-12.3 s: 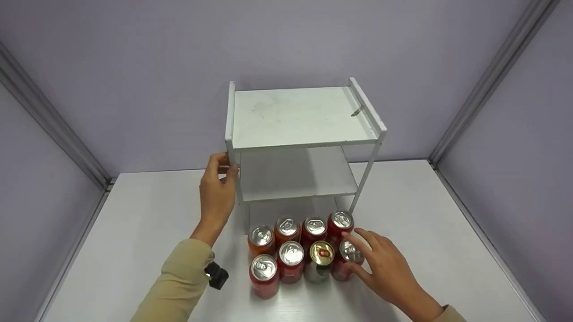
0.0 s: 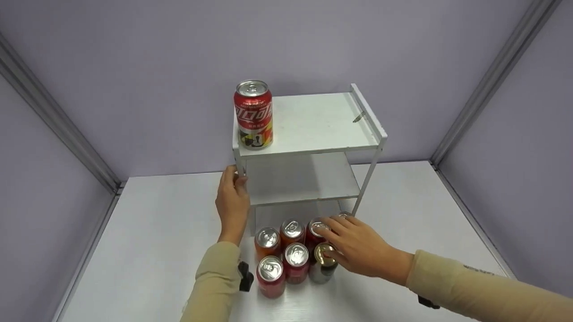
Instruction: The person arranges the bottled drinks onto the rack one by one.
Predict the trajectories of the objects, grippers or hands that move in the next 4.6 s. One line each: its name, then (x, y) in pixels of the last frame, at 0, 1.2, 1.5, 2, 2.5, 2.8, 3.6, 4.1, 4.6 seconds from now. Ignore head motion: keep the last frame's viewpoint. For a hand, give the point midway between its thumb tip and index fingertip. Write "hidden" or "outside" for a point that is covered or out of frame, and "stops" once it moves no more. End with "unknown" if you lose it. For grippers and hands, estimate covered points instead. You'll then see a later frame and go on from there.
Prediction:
green can with gold top: (323, 263) (319, 262) (319, 262) (318, 262) (319, 262) (320, 258) (324, 236) (328, 189) (329, 157)
right hand: (319, 238) (316, 255) (316, 255) (317, 256) (319, 256) (319, 250) (324, 225) (329, 183) (325, 148)

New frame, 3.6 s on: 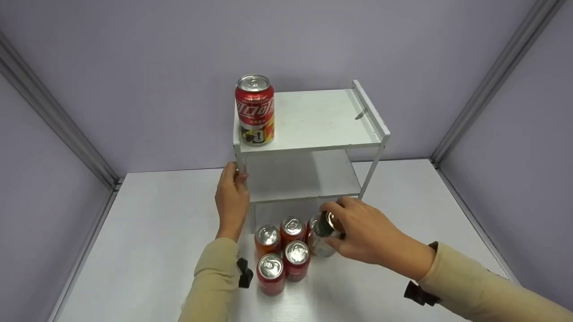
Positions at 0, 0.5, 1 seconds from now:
green can with gold top: (325, 234) (331, 186) (332, 154)
right hand: (325, 223) (331, 181) (328, 145)

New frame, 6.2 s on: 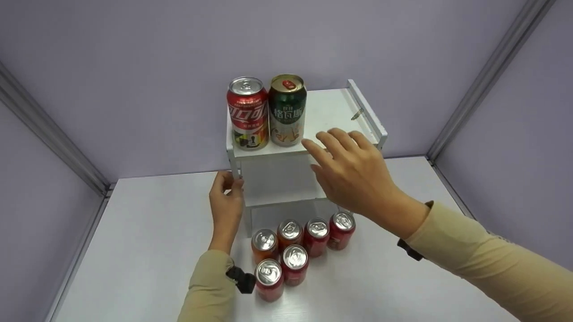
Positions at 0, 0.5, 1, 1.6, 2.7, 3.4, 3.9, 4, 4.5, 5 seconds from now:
right hand: (311, 151) (326, 192) (338, 211) (343, 217) (334, 224) (334, 225) (336, 229) (338, 229) (342, 234) (349, 231)

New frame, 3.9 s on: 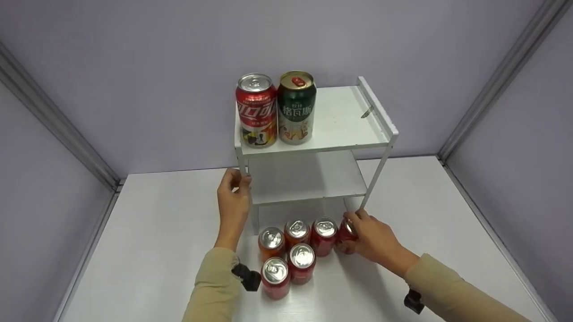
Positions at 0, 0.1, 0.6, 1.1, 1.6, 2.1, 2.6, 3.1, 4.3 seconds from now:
red Coca-Cola can: (347, 235) (348, 236) (352, 240) (359, 235) (363, 222) (367, 193) (364, 159) (355, 127) (338, 110)
right hand: (344, 228) (345, 228) (350, 233) (357, 231) (359, 218) (365, 189) (360, 154) (350, 113) (328, 88)

